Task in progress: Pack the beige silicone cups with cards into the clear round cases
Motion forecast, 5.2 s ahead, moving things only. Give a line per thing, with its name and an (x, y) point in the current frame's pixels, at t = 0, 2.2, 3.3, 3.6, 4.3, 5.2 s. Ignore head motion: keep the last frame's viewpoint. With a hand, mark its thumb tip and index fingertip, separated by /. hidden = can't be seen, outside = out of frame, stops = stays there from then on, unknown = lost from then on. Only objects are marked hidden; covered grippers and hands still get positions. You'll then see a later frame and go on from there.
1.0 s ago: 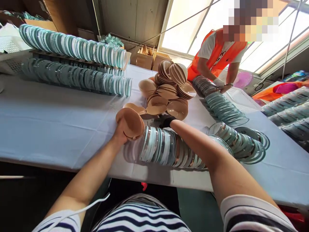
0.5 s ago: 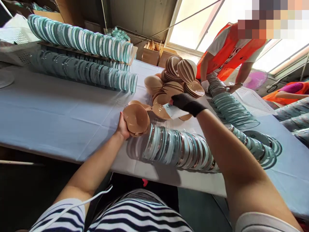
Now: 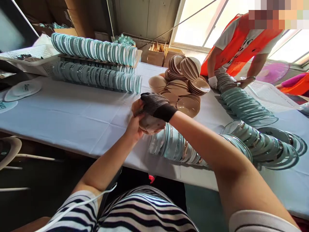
beige silicone cup pair: (142, 113) (199, 128) hidden hidden (202, 193) (191, 161)
white printed card: (152, 123) (200, 133) hidden hidden hidden hidden
row of clear round cases: (189, 148) (189, 148) (189, 148) (199, 152) (205, 152) (202, 151)
left hand: (144, 110)/(146, 107) (201, 133)/(200, 122) (189, 153)/(185, 154) (191, 162)/(192, 162) (190, 160)/(191, 161) (186, 169)/(193, 143)
right hand: (145, 105)/(144, 101) (204, 132)/(226, 114) unknown

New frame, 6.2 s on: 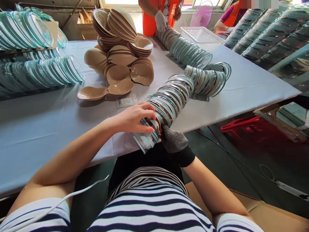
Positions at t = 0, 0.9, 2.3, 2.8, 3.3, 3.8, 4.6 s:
beige silicone cup pair: (106, 91) (106, 91) (108, 83) (121, 122) (121, 137) (132, 136) (125, 143)
left hand: (153, 130)/(154, 123) (158, 120)/(153, 124) (105, 79)/(106, 83) (111, 104)/(113, 109) (121, 121)/(119, 126) (123, 121)/(123, 124) (133, 110)/(140, 113)
right hand: (161, 131)/(158, 125) (162, 133)/(158, 126) (137, 89)/(134, 72) unknown

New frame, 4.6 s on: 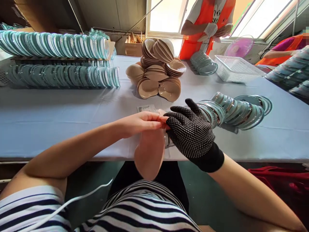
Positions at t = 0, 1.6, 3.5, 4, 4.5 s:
beige silicone cup pair: (150, 151) (121, 108) (150, 106) (162, 116) (183, 115)
white printed card: (146, 110) hidden (149, 108) (159, 117) (179, 116)
left hand: (168, 124)/(170, 128) (117, 101)/(126, 106) (131, 97)/(133, 91) (151, 105)/(154, 102) (150, 126)/(152, 122)

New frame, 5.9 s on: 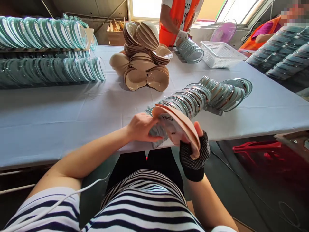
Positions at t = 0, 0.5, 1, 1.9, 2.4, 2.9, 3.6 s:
beige silicone cup pair: (179, 126) (184, 153) (162, 133) (163, 134) hidden hidden hidden
white printed card: (172, 128) (175, 157) hidden hidden hidden hidden hidden
row of clear round cases: (177, 108) (173, 110) (170, 111) (178, 109) (184, 112) (192, 115) (180, 109)
left hand: (161, 137)/(158, 124) (166, 139)/(158, 133) (158, 142)/(158, 138) (156, 132)/(160, 113) unknown
right hand: (186, 136)/(193, 122) (187, 171)/(196, 152) (161, 139)/(162, 124) (169, 138)/(167, 133) unknown

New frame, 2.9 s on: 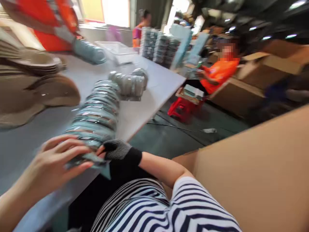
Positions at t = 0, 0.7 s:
left hand: (90, 161)/(92, 154) (64, 141)/(68, 143)
right hand: (97, 162)/(98, 158) (99, 158)/(104, 146)

